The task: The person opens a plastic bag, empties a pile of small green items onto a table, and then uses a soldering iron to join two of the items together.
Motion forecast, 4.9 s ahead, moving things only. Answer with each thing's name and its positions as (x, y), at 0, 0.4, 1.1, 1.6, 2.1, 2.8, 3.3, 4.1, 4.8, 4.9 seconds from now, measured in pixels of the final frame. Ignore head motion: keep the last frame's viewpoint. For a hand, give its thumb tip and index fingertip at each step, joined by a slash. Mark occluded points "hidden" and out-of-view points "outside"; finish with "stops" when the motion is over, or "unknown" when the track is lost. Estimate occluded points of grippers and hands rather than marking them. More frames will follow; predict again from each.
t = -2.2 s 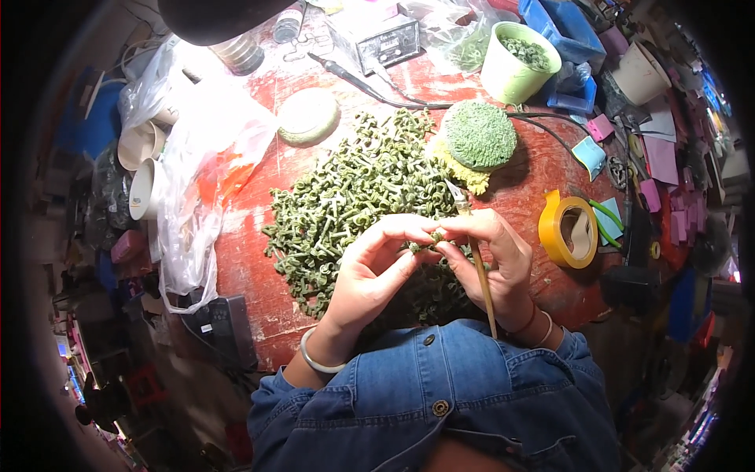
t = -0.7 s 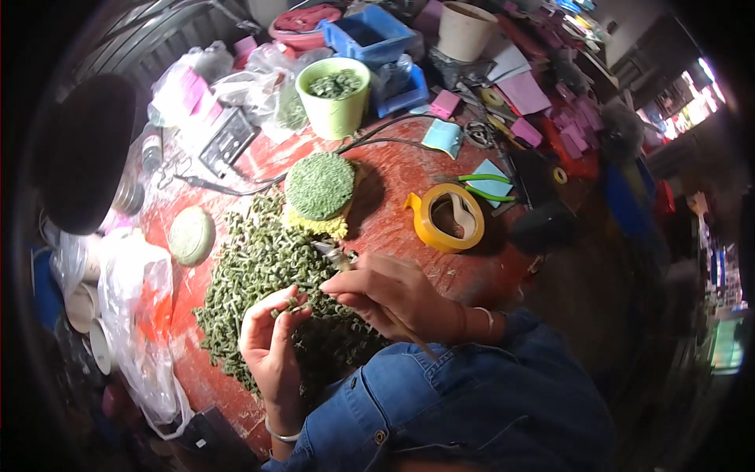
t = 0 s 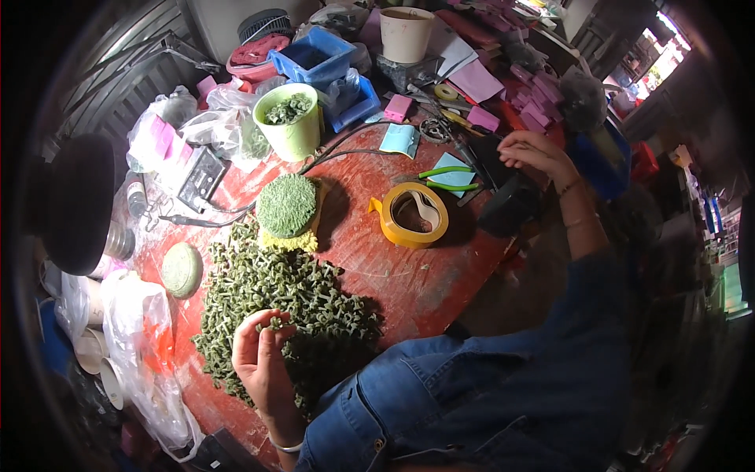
black soldering iron: (470, 150) (462, 146) (509, 130) (492, 131) (516, 101) hidden hidden hidden outside outside
wooden-handled craft knife: hidden hidden (540, 157) hidden hidden hidden hidden hidden (542, 71) (541, 87)
left hand: (264, 328)/(266, 312) (268, 327)/(269, 312) (266, 328)/(268, 312) (260, 327)/(262, 312) (256, 328)/(258, 312) (255, 327)/(256, 311) (253, 327)/(255, 309) (428, 285)/(419, 273) (530, 88)/(528, 74) (506, 71)/(495, 61)
right hand: (505, 148)/(504, 150) (470, 169)/(477, 159) (516, 137)/(501, 131) (498, 147)/(490, 143) (517, 116)/(504, 112) unknown

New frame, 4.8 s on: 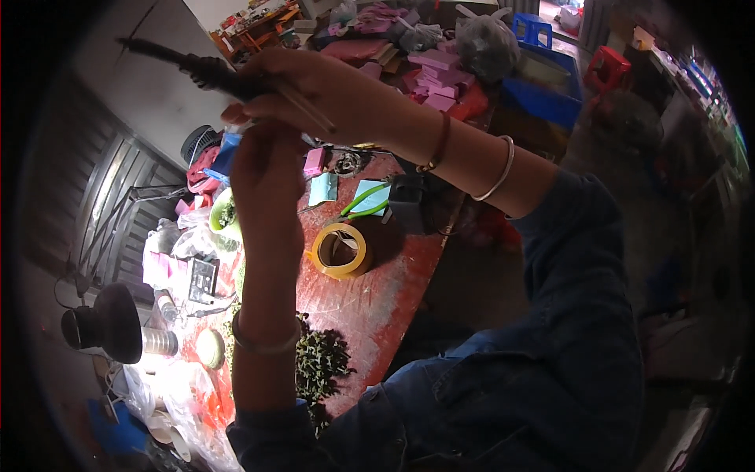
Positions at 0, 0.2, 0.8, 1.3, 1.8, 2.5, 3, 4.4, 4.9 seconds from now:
black soldering iron: (215, 73) (215, 89) (227, 151) (238, 189) (230, 235) (266, 313) (322, 287) (412, 207) (513, 198)
wooden-handled craft knife: (297, 104) (302, 119) (431, 231) (412, 229) (425, 226) (440, 221) hidden (442, 275) hidden
black box-shaped iron stand: (407, 204) (407, 204) (409, 197) (409, 194) (447, 184) (408, 192) stops
left hand: (289, 131)/(290, 117) (270, 134)/(268, 128) (293, 148)/(295, 150) (296, 185)/(298, 186) (286, 238)/(289, 242) (335, 309)/(336, 301) (381, 313)/(377, 304) (254, 436)/(247, 452) (371, 188)/(373, 180)
right hand: (249, 113)/(244, 93) (248, 128)/(242, 103) (402, 210)/(437, 189) (401, 212)/(431, 173) (461, 171)/(469, 133) (413, 206)/(428, 171) (353, 306)/(351, 299) (397, 232)/(396, 217) (493, 214)/(487, 214)

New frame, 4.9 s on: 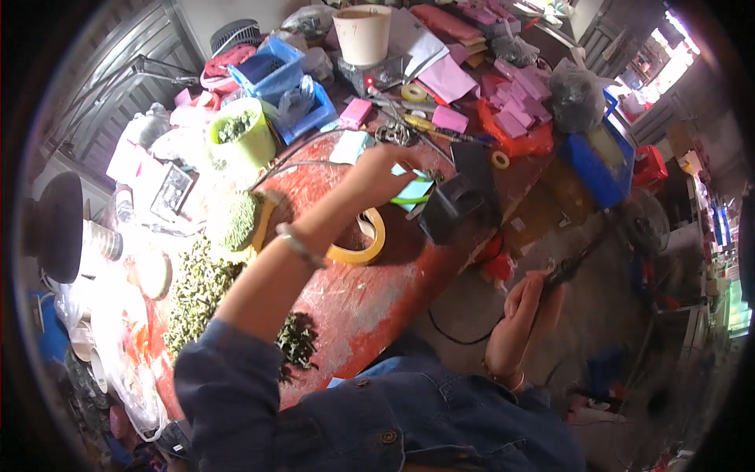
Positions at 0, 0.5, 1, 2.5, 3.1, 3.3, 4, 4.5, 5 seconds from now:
black soldering iron: (562, 273) (551, 267) (509, 274) (436, 272) (398, 242) (294, 242) (267, 260) (266, 259) (256, 272)
wooden-handled craft knife: hidden hidden hidden (452, 341) (417, 310) (342, 288) (309, 299) (305, 300) (296, 306)
flat cross-shaped green piece: hidden hidden hidden (304, 224) (298, 266) (286, 296) (266, 306) (258, 314) (253, 310)
left hand: (413, 176)/(417, 168) (435, 180)/(427, 169) (362, 170)/(356, 160) (290, 234)/(300, 232) (287, 273)/(294, 280) (268, 301)/(282, 304) (256, 318)/(262, 309) (247, 314)/(247, 313) (242, 315)/(241, 310)
right hand: (536, 277)/(529, 273) (525, 276)/(520, 277) (479, 283)/(479, 284) (411, 293)/(427, 293) (372, 274)/(389, 268) (301, 282)/(306, 268) (271, 297)/(276, 277) (271, 295)/(275, 271) (267, 313)/(264, 282)

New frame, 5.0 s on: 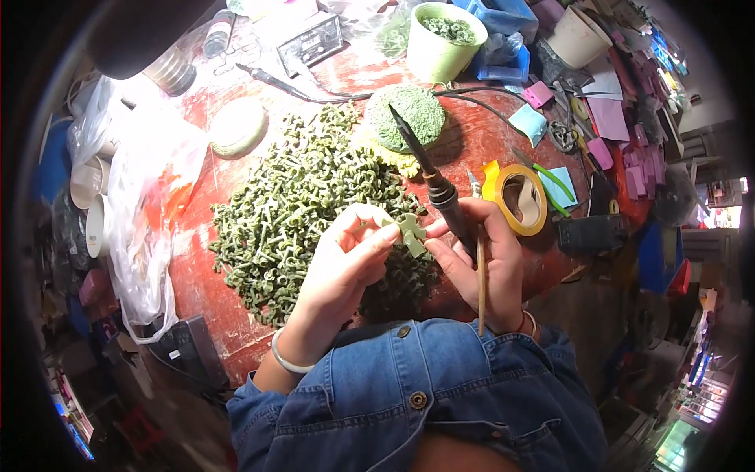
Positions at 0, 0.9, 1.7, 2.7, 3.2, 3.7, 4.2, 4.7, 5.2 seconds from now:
black soldering iron: (441, 194) (456, 192) (411, 214) (461, 233) (429, 252) (472, 229) (450, 194) (438, 223) (442, 234)
wooden-handled craft knife: (480, 254) (483, 242) (449, 245) (483, 221) (466, 242) (498, 223) (481, 227) (481, 245) (485, 250)
small curled green piece: hidden hidden (338, 228) (364, 239) (376, 239) (366, 237) (348, 219) (365, 232) (361, 229)
left hand: (393, 231)/(387, 224) (331, 238)/(335, 194) (342, 239)/(349, 204) (363, 251)/(373, 220) (367, 251)/(379, 224) (366, 253)/(374, 220) (353, 227)/(356, 200) (365, 239)/(375, 219) (362, 234)/(370, 207)
right hand: (430, 243)/(448, 209) (466, 215)/(476, 197) (412, 230)/(423, 211) (413, 241)/(412, 227) (404, 247)/(404, 231) (435, 220)/(441, 211) (459, 209)/(468, 195) (433, 243)/(446, 216) (432, 251)/(453, 228)

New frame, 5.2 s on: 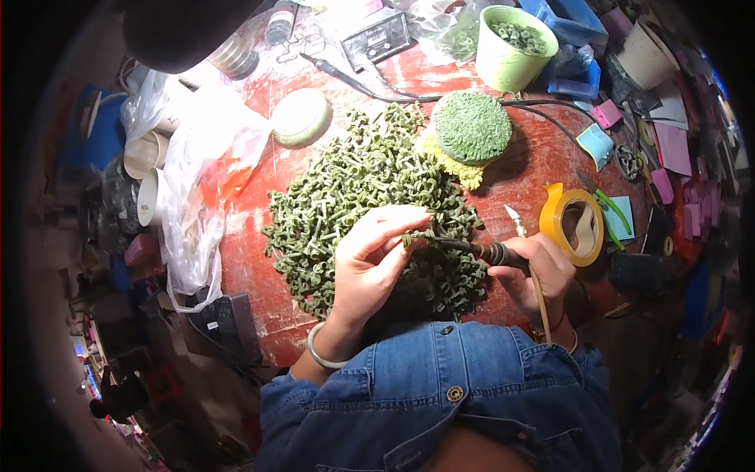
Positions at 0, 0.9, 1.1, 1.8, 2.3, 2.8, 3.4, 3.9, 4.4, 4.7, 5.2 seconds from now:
right hand: (482, 270)/(507, 248) (478, 270)/(503, 249) (478, 270)/(503, 249) (476, 270)/(502, 250) (479, 269)/(504, 248) (477, 270)/(506, 250) (479, 271)/(507, 249) (489, 258)/(514, 239) (486, 258)/(511, 241) (483, 258)/(509, 242) (494, 253)/(514, 237)

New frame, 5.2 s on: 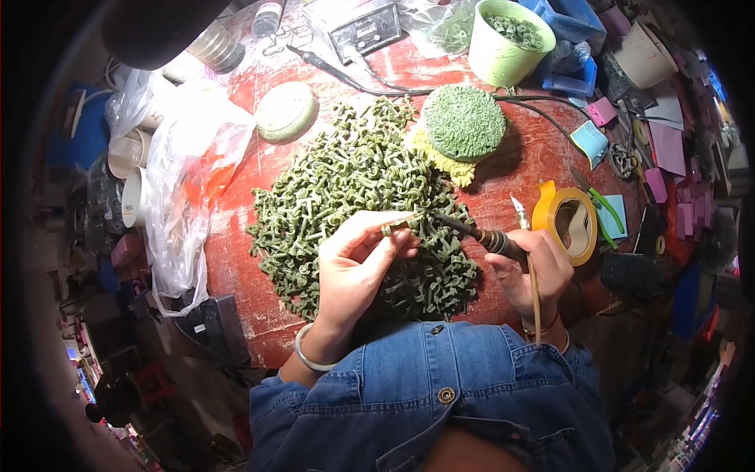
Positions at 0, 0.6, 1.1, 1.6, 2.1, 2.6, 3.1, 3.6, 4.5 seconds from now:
black soldering iron: (493, 241) (461, 195) (479, 221) (513, 208) (458, 215) (468, 214) (468, 214) (467, 214) (476, 221)
wooden-handled craft knife: (532, 271) (499, 240) (519, 251) (545, 255) (496, 253) (506, 251) stops
small curled green piece: (395, 227) (404, 236) (411, 244) hidden hidden hidden hidden hidden hidden
left hand: (400, 236)/(405, 214) (403, 240)/(384, 241) (411, 254)/(419, 237) (418, 246)/(413, 236) (418, 259)/(411, 250) (415, 263)/(412, 254) (414, 266)/(409, 254) (414, 266)/(417, 254) (415, 258)/(413, 244)
right hand: (486, 253)/(507, 236) (457, 216)/(479, 198) (468, 242)/(492, 215) (513, 227)/(528, 212) (454, 238)/(468, 222) (466, 234)/(480, 219) (466, 235)/(479, 219) (467, 233)/(478, 221) (468, 247)/(482, 215)

